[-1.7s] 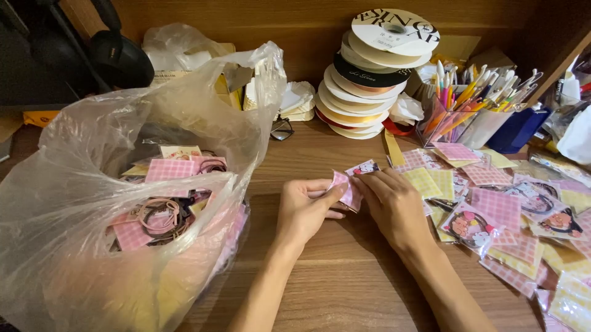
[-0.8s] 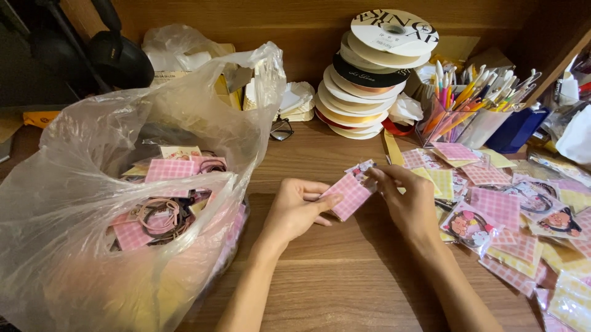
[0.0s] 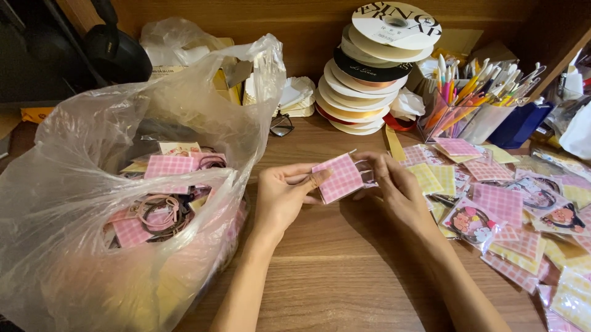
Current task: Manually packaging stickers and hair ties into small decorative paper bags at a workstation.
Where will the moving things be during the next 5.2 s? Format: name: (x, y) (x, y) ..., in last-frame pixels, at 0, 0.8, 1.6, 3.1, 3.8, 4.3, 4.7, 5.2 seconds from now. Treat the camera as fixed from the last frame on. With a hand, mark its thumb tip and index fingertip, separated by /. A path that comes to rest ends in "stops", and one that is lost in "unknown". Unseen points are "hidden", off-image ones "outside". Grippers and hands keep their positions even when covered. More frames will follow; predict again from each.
pink gingham packet: (338, 178) (334, 182) (310, 167) (330, 191) (324, 183) (330, 188) (331, 190) (326, 193)
purple hair tie: (366, 172) (365, 163) (345, 216) (331, 239) stops
left hand: (330, 171)/(323, 165) (328, 176)/(324, 162) (313, 179)/(300, 153) (319, 188)/(324, 184) (315, 184)/(314, 180) (320, 192)/(319, 183) (321, 194)/(320, 185) (315, 191)/(318, 183)
right hand: (376, 155)/(354, 155) (360, 174)/(352, 183) (346, 190)/(345, 195) (341, 196)/(336, 198) (328, 191)/(327, 186) (333, 179)/(330, 175) (329, 179)/(329, 178) (335, 184)/(330, 181)

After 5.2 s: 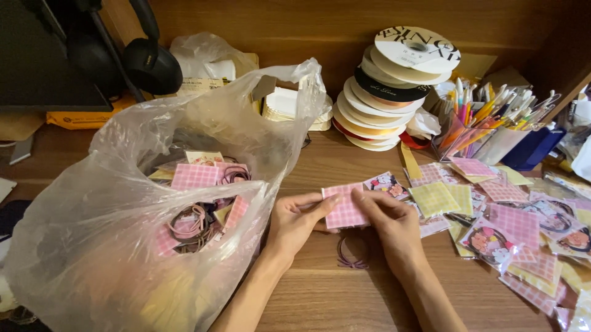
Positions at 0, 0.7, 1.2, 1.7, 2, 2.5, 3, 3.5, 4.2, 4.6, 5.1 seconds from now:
pink gingham packet: (345, 206) (333, 202) (361, 186) (338, 201) (337, 195) (280, 104) (206, 145) (232, 160) stops
purple hair tie: (353, 252) (353, 252) (353, 252) (338, 220) (338, 200) (273, 156) (220, 172) (227, 193) hidden hidden hidden
pink gingham packet: (386, 186) (386, 186) (386, 186) (386, 186) (386, 186) (386, 186) (386, 186) (379, 189) (355, 197) (351, 203) (334, 205)
left hand: (337, 203)/(339, 196) (318, 188)/(319, 183) (355, 249)/(342, 229) (337, 200)/(335, 193) (333, 188)/(329, 181) (270, 175)/(314, 180) (286, 185)/(297, 168) (312, 183)/(334, 184) (354, 204)/(341, 182) (346, 201)/(342, 196) (341, 189)/(339, 191)
right hand: (356, 197)/(350, 195) (355, 200)/(357, 182) (376, 185)/(379, 182) (344, 196)/(343, 191) (347, 190)/(349, 183) (286, 102)/(282, 85) (214, 155)/(216, 165) (368, 183)/(365, 170) (344, 197)/(354, 173) (350, 196)/(358, 182) (340, 209)/(344, 192)

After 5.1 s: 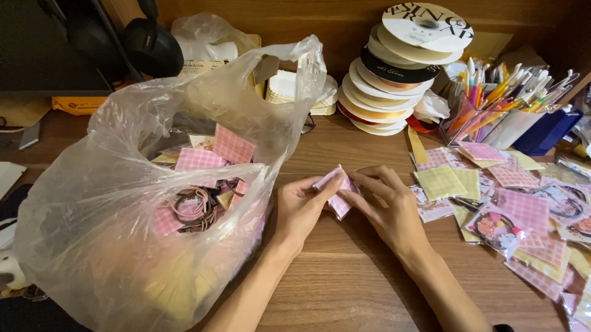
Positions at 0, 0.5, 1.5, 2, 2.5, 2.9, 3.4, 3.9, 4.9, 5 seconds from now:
pink gingham packet: (337, 191) (345, 190) (356, 190) (352, 187) (348, 185) (345, 183) (330, 170) (350, 180) (361, 188) (353, 183)
navy hair tie: hidden hidden hidden (379, 179) (375, 175) (371, 173) (357, 214) (361, 229) stops
left hand: (343, 175)/(341, 177) (355, 193)/(349, 177) (353, 198)/(350, 179) (347, 193)/(340, 173) (349, 194)/(342, 173) (342, 190)/(335, 168) (335, 182)/(327, 166) (347, 181)/(348, 178) (356, 188)/(357, 184) (351, 182)/(349, 179)
right hand: (343, 194)/(347, 178) (356, 188)/(353, 177) (379, 169)/(378, 160) (386, 166)/(379, 167) (371, 178)/(362, 179) (374, 176)/(377, 173) (352, 200)/(350, 201) (367, 174)/(362, 166) (348, 174)/(350, 177) (353, 170)/(354, 172)

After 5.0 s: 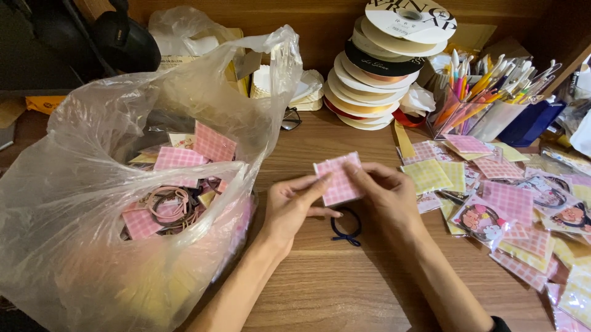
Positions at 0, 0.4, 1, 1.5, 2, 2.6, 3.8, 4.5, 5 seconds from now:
pink gingham packet: (339, 179) (328, 187) (330, 184) (360, 168) (341, 186) (331, 212) (196, 155) stops
navy hair tie: (346, 225) (346, 225) (346, 225) (344, 231) (345, 242) (324, 201) (194, 166) stops
yellow gingham packet: (427, 175) (427, 175) (427, 175) (427, 175) (427, 175) (427, 175) hidden (377, 168) (337, 178)
yellow gingham packet: (453, 176) (453, 176) (453, 176) (453, 176) (453, 176) (453, 176) hidden hidden (354, 190)
cartoon packet with hair tie: (428, 201) (428, 201) (428, 201) (428, 201) (428, 201) (428, 201) hidden (367, 194) (327, 210)
pink gingham packet: (467, 144) (467, 144) (467, 144) (467, 144) (467, 144) (467, 144) (467, 144) (421, 140) (389, 162)
left hand: (335, 179)/(334, 175) (330, 180)/(324, 177) (318, 168)/(314, 163) (346, 226)/(347, 217) (346, 231)/(347, 221) (325, 179)/(325, 180) (311, 173)/(311, 195) (313, 164)/(317, 171) (323, 168)/(317, 156)
right hand: (338, 166)/(339, 168) (340, 177)/(338, 174) (352, 164)/(352, 156) (384, 151)/(374, 152) (352, 171)/(350, 170) (336, 177)/(335, 198) (376, 155)/(380, 142) (371, 181)/(376, 172) (328, 197)/(332, 157)

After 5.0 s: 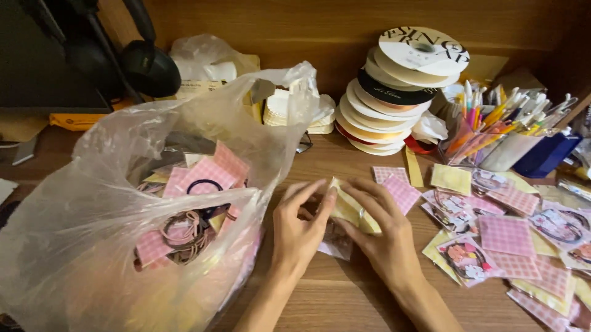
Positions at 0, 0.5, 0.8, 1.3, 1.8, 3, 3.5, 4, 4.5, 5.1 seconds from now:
yellow gingham packet: (349, 207) (335, 201) (338, 195) (335, 202) (337, 207) (343, 206) (345, 204) (354, 209) (346, 201) (350, 204)
left hand: (335, 195)/(328, 183) (342, 194)/(335, 190) (349, 199)/(339, 188) (350, 197)/(344, 201) (351, 196)/(344, 214) (351, 213)/(349, 207) (353, 213)/(354, 212) (357, 217)/(349, 203) (343, 206)/(336, 194) (350, 215)/(343, 197)
right hand: (339, 225)/(344, 185) (348, 210)/(358, 181) (344, 213)/(359, 171) (347, 211)/(346, 191) (348, 215)/(348, 198) (358, 210)/(356, 203) (359, 211)/(364, 204) (374, 198)/(373, 191) (379, 189)/(376, 181) (390, 199)/(364, 198)

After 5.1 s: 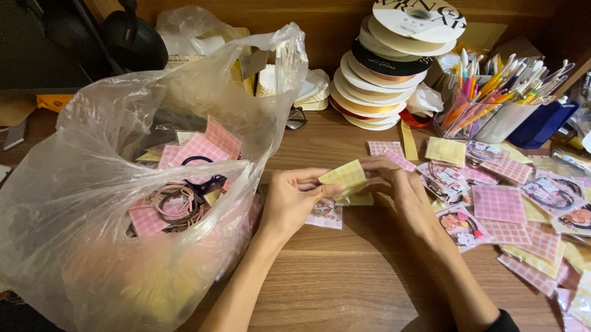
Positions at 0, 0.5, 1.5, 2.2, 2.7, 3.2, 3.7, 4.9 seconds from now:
yellow gingham packet: (344, 179) (329, 167) (340, 170) (357, 185) (357, 184) (349, 185) (382, 175) (209, 103)
light blue hair tie: hidden (391, 166) (359, 219) (359, 219) (359, 219) (359, 219) (359, 219) (190, 95)
left hand: (343, 189)/(336, 172) (330, 178)/(321, 159) (336, 168)/(339, 169) (355, 192)/(354, 189) (359, 192)/(357, 190) (354, 174)/(351, 188) (346, 196)/(345, 187) (274, 151)/(294, 150)
right hand: (382, 172)/(357, 172) (412, 154)/(411, 162) (353, 183)/(365, 148) (364, 169)/(358, 167) (355, 172)/(356, 172) (356, 174)/(354, 175) (385, 161)/(383, 160) (230, 123)/(232, 100)

